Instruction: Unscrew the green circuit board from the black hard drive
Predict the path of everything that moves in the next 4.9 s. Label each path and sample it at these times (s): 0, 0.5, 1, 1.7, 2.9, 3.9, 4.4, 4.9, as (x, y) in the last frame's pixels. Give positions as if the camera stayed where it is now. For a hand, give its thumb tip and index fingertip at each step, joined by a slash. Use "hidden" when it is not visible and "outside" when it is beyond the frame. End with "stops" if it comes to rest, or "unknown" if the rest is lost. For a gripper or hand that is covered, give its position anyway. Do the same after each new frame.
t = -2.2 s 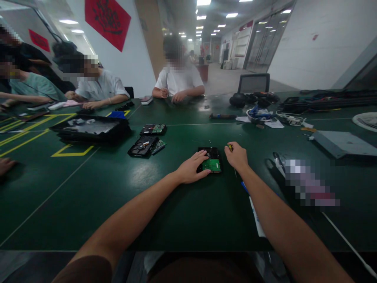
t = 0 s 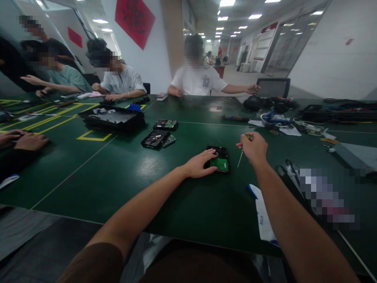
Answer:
yellow and black screwdriver: (245, 145) (248, 132) (254, 126) (232, 129) (236, 137) (224, 136) (222, 138) (221, 140)
black hard drive with green circuit board: (218, 160) (218, 160) (218, 160) (218, 160) (218, 160) (209, 156) stops
left hand: (217, 170)/(219, 155) (218, 173)/(220, 157) (218, 172)/(219, 158) (218, 171)/(219, 156) (219, 172)/(219, 157) (210, 167)/(209, 154) stops
right hand: (242, 135)/(243, 134) (247, 117)/(249, 118) (260, 111)/(262, 112) (228, 123)/(230, 121) (233, 132)/(233, 131) (223, 135)/(223, 132) (221, 137)/(220, 134) (220, 138)/(219, 135)

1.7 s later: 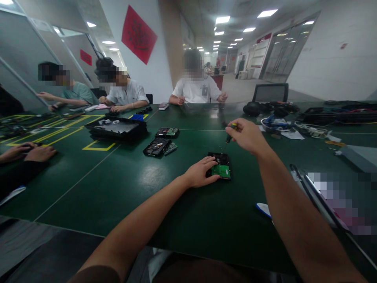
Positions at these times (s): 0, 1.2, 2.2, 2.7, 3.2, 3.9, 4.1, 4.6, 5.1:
yellow and black screwdriver: (230, 135) (234, 143) (223, 143) (221, 145) stops
black hard drive with green circuit board: (219, 167) (220, 166) (210, 162) stops
left hand: (219, 179)/(219, 163) (219, 179)/(220, 164) (211, 174)/(210, 160) stops
right hand: (226, 129)/(228, 128) (231, 139)/(232, 137) (221, 142)/(221, 138) (219, 143)/(219, 141) stops

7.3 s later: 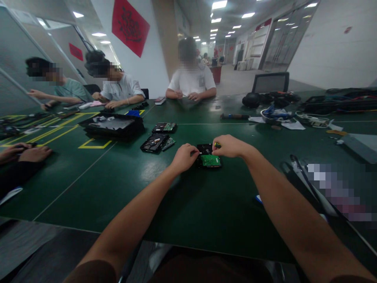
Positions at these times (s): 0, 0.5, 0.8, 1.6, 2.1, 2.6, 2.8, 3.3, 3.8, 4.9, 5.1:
right hand: (216, 152)/(215, 151) (214, 160)/(214, 158) stops

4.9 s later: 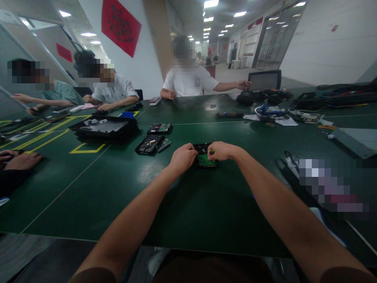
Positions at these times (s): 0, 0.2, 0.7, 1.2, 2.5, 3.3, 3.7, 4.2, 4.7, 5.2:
yellow and black screwdriver: (211, 153) (211, 153) (212, 153) (212, 152) (209, 150) (217, 134) (209, 136) stops
left hand: (196, 154)/(198, 155) (197, 154)/(198, 154) (198, 156)/(199, 157) (198, 156)/(200, 156) (206, 167)/(206, 154) stops
right hand: (210, 159)/(210, 157) (210, 159)/(210, 157) (210, 159)/(210, 157) (211, 158)/(210, 158) (207, 155)/(207, 154) (211, 133)/(211, 129) (205, 134)/(206, 132) stops

